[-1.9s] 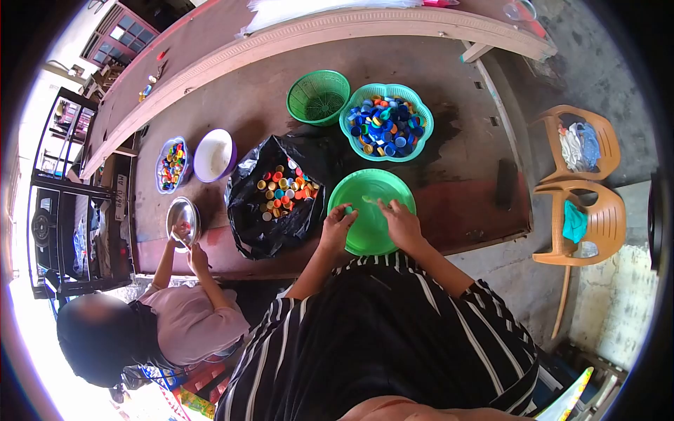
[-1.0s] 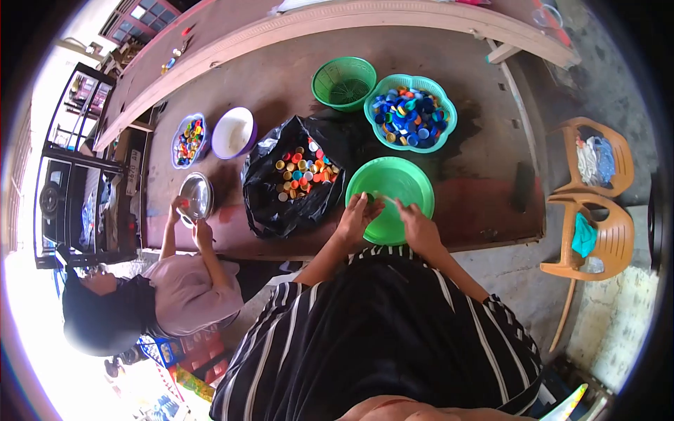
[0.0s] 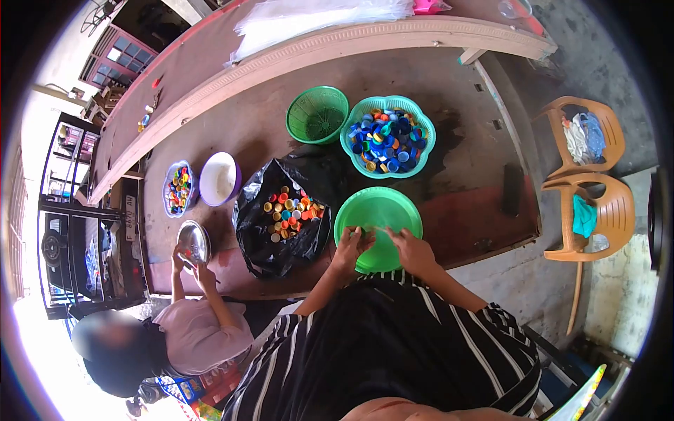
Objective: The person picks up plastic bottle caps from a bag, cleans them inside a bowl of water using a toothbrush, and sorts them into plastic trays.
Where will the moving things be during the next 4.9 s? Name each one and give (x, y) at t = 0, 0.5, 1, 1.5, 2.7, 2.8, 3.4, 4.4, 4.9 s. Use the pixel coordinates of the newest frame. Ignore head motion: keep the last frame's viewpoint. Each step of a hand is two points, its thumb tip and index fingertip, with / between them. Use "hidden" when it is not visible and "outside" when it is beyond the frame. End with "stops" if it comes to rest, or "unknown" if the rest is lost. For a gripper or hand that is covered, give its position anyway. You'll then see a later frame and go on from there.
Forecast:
white toothbrush: (389, 232) (394, 215) (391, 212) (390, 217) (376, 227) (367, 225) (368, 232) (374, 227) (377, 225)
dark green bottle cap: (363, 234) (369, 152) hidden hidden hidden hidden hidden hidden hidden
blue and white bottle cap: hidden hidden hidden hidden (313, 221) (335, 227) (357, 232) stops
left hand: (358, 228)/(362, 226) (378, 156)/(373, 142) (373, 215)/(372, 201) (302, 230)/(299, 227) (305, 222)/(311, 218) (326, 230)/(332, 225) (355, 232)/(357, 227) (365, 233)/(359, 225) (363, 230)/(360, 227)
right hand: (399, 247)/(389, 227) (409, 231)/(403, 215) (408, 226)/(400, 211) (406, 229)/(399, 214) (389, 234)/(378, 222) (383, 240)/(374, 225) (388, 248)/(378, 230) (390, 242)/(382, 226) (393, 239)/(383, 224)

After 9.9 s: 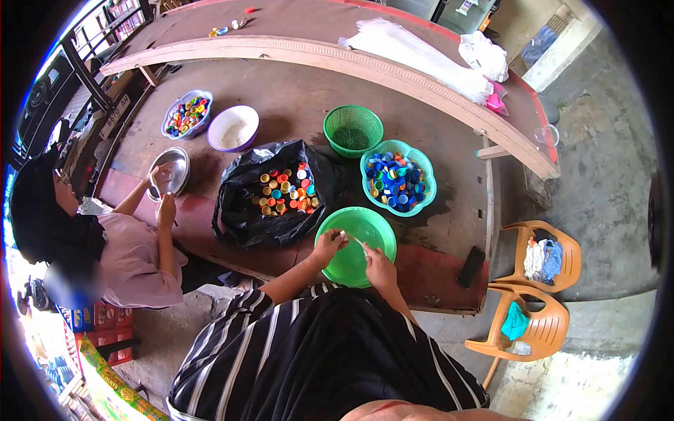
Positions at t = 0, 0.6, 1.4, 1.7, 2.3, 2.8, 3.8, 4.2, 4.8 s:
white toothbrush: (361, 243) (359, 239) (367, 238) (363, 239) (361, 240) (363, 237) (396, 222) (402, 192) (390, 219)
left hand: (344, 234)/(345, 232) (348, 238)/(342, 231) (346, 239)/(343, 231) (343, 236)/(343, 231) (343, 239)/(340, 232) (346, 238)/(345, 230) (373, 200)/(374, 186) (333, 253)/(337, 238) (332, 255)/(338, 241)
right hand: (368, 259)/(364, 245) (369, 256)/(365, 240) (375, 254)/(370, 240) (374, 258)/(369, 242) (371, 258)/(367, 243) (375, 259)/(372, 241) (402, 243)/(403, 227) (407, 201)/(402, 191) (397, 237)/(399, 224)

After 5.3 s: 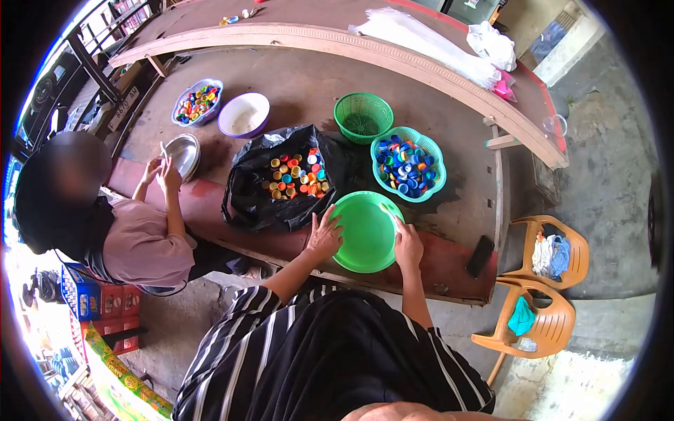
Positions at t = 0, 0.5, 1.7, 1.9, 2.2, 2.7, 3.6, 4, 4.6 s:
white toothbrush: (391, 215) (380, 233) (376, 229) (377, 228) (377, 229) (371, 241) (355, 232) (371, 237) (367, 242)
orange-red bottle cap: hidden hidden hidden hidden hidden (290, 190) (345, 214) hidden hidden
left hand: (341, 240)/(342, 228) (340, 240)/(342, 228) (299, 212)/(292, 198) (300, 221)/(294, 210) (292, 205)/(291, 199) (292, 201)/(299, 193) (346, 221)/(346, 212) (350, 223)/(355, 219) (350, 230)/(353, 225)
right hand: (398, 235)/(397, 218) (387, 242)/(383, 231) (384, 243)/(382, 230) (385, 241)/(383, 229) (384, 243)/(383, 230) (377, 254)/(375, 240) (358, 247)/(361, 234) (374, 249)/(374, 238) (369, 248)/(370, 237)

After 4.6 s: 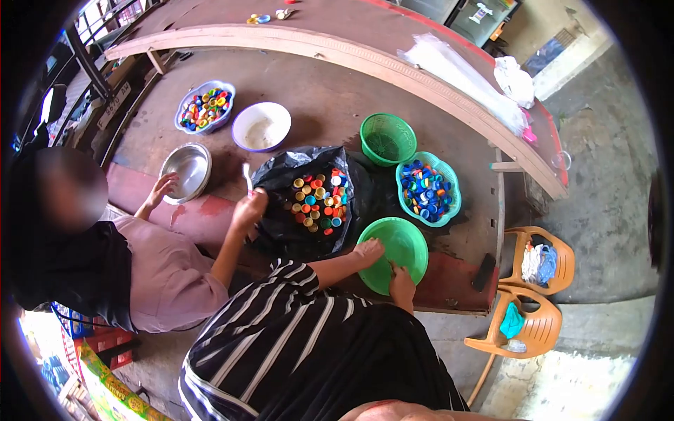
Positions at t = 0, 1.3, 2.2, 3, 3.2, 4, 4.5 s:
left hand: (374, 253)/(377, 248) (383, 242)/(386, 242) stops

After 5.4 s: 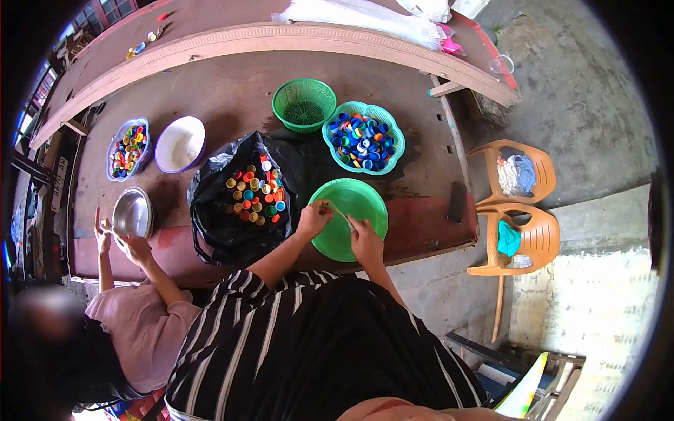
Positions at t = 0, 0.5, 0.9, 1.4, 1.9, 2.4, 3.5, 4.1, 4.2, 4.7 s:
white toothbrush: (344, 217) (355, 222) (353, 221) (355, 217) (352, 218) (365, 221) (362, 227) (364, 226) (364, 226) (362, 233)
left hand: (333, 214)/(329, 203) (332, 212)/(331, 203) (333, 204)/(338, 207) (331, 205)/(334, 211) (332, 206)/(335, 214) (342, 219)/(340, 212) (267, 201)/(264, 195) (270, 197)/(267, 191) (270, 195)/(266, 190) (225, 165)/(226, 164)
right hand: (355, 231)/(351, 216) (361, 230)/(357, 216) (356, 240)/(358, 222) (360, 235)/(359, 218) (358, 240)/(358, 223) (372, 240)/(373, 225) (371, 243)/(369, 230) stops

